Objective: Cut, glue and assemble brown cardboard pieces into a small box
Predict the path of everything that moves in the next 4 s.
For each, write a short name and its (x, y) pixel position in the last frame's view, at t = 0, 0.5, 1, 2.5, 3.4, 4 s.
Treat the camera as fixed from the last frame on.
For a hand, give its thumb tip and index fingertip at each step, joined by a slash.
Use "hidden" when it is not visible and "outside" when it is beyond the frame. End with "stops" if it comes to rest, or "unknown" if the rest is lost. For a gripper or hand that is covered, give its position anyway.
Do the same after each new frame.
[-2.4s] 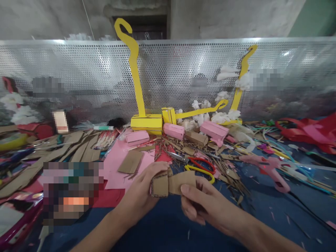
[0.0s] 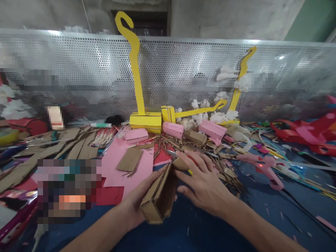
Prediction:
brown cardboard box: (160, 193) (160, 193) (158, 185) (162, 179) (167, 184) (164, 192)
small flat cardboard piece: (181, 164) (180, 164) (178, 160) (186, 172) (192, 183) (193, 190)
left hand: (165, 170)/(174, 174) (165, 170)/(172, 177) (161, 167)/(168, 169) (171, 190)/(169, 172) (172, 196)/(175, 183) (173, 202)/(170, 175)
right hand: (177, 186)/(174, 173) (176, 186)/(173, 172) (190, 153)/(185, 144) (197, 173)/(193, 194) (192, 179)/(199, 207) (191, 188)/(195, 209)

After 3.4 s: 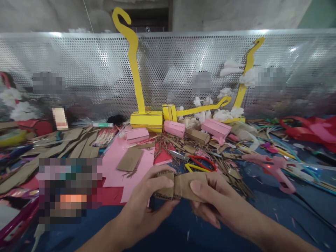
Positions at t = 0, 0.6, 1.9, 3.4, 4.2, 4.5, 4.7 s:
brown cardboard box: (165, 186) (162, 195) (163, 202) (164, 205) stops
small flat cardboard piece: (191, 186) (192, 193) (190, 196) (192, 198) (194, 197) stops
left hand: (171, 199)/(172, 186) (171, 205)/(168, 177) (174, 215)/(174, 186) (175, 219)/(176, 188) (176, 216)/(177, 186) stops
right hand: (191, 182)/(199, 212) (189, 192)/(194, 214) (184, 196)/(183, 210) (185, 205)/(196, 228) (182, 202)/(192, 223) (181, 200)/(191, 221) (181, 201)/(195, 225)

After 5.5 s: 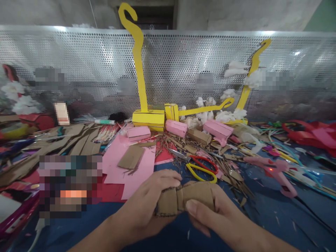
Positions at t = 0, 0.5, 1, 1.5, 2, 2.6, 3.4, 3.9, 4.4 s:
brown cardboard box: (168, 202) (155, 178) (145, 199) (147, 197) (141, 187) (130, 192) (135, 203) (137, 203) (141, 205)
small flat cardboard piece: (198, 197) (184, 173) (166, 155) (164, 156) (155, 149) (145, 149) (151, 150) (151, 152) (153, 155)
red and yellow scissors: (192, 161) (192, 161) (192, 161) (191, 162) (199, 150) (185, 168) (179, 173) stops
left hand: (175, 213)/(179, 186) (171, 189)/(166, 166) (156, 159)/(166, 168) (157, 158)/(165, 170) (149, 155)/(157, 163) (148, 163)/(158, 164) (155, 160)/(165, 181) (154, 163)/(164, 181) unknown
right hand: (185, 201)/(191, 217) (202, 168)/(188, 179) (188, 166)/(183, 168) (204, 170)/(197, 161) (200, 157)/(201, 151) (183, 176)/(187, 163) (181, 184)/(180, 171) (183, 187)/(182, 176) (182, 186)/(184, 178)

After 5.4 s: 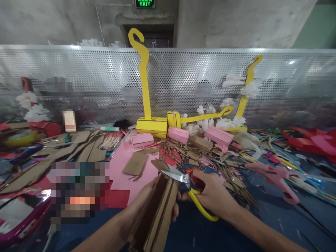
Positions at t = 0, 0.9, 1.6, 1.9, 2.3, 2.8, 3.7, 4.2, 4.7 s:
brown cardboard box: (154, 214) (156, 208) (157, 208) (148, 207) (153, 206) (164, 210) (154, 216) (153, 218) (153, 219)
small flat cardboard piece: (160, 165) (165, 160) (163, 160) (160, 157) (159, 157) (161, 163) (158, 168) (159, 170) (159, 170)
red and yellow scissors: (190, 183) (193, 179) (193, 175) (196, 173) (189, 180) (186, 183) (184, 185) (186, 187) (187, 187)
left hand: (164, 174)/(178, 196) (164, 167)/(181, 183) (158, 165)/(171, 175) (156, 162)/(165, 169) (158, 163)/(163, 163) (166, 171)/(167, 169) (171, 173)/(168, 179) (175, 177)/(174, 187) (175, 179)/(174, 187)
right hand: (182, 193)/(197, 190) (185, 188)/(191, 180) (187, 181)/(193, 181) (191, 180)/(194, 179) (189, 189)/(190, 185) (188, 196)/(189, 192) (189, 197)/(189, 192) (191, 198)/(196, 196) (190, 199)/(198, 198)

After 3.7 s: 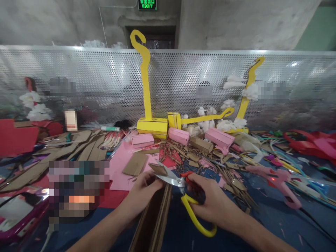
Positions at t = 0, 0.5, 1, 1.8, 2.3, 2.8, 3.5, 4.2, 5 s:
brown cardboard box: (153, 217) (152, 220) (152, 220) (154, 220) (152, 223) (149, 224) (159, 215) (190, 223) (172, 191)
small flat cardboard piece: (158, 169) (159, 171) (159, 171) (162, 174) (163, 176) (161, 175) (165, 174) (189, 177) (200, 183)
red and yellow scissors: (184, 187) (186, 189) (187, 189) (184, 188) (185, 191) (190, 188) (195, 173) stops
left hand: (170, 175)/(168, 180) (175, 179)/(174, 189) (175, 180)/(173, 189) (175, 187)/(174, 189) (177, 188)/(175, 191) (171, 186)/(174, 188) (170, 181)/(174, 182) (180, 188)/(183, 181) (178, 198)/(171, 171)
right hand: (189, 199)/(189, 194) (191, 200)/(196, 198) (189, 201)/(198, 200) (181, 210)/(181, 187) (189, 203)/(194, 200) (189, 193)/(199, 196) (187, 187)/(183, 175) (187, 187)/(184, 191) (206, 196)/(191, 194)

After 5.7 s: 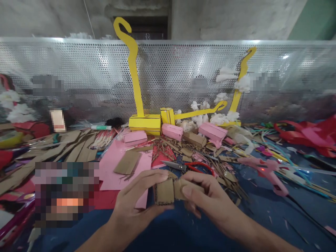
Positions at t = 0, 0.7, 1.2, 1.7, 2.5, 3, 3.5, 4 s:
brown cardboard box: (165, 191) (166, 193) (167, 194) (164, 193) (161, 187) (161, 192) (155, 186) (158, 189)
small flat cardboard piece: (189, 190) (190, 191) (191, 189) (184, 173) (181, 180) (178, 184) (183, 175) (175, 179)
left hand: (167, 205)/(166, 178) (169, 207)/(166, 182) (170, 207)/(167, 181) (151, 169)/(154, 160) (167, 187)/(167, 182) (166, 184)/(165, 191) (144, 161)/(145, 170) (165, 183)/(161, 181)
right hand: (181, 187)/(180, 195) (179, 190)/(185, 203) (179, 186)/(185, 200) (187, 171)/(189, 183) (178, 182)/(176, 182) (175, 185)/(174, 190) (182, 177)/(182, 184) (177, 181)/(174, 188)

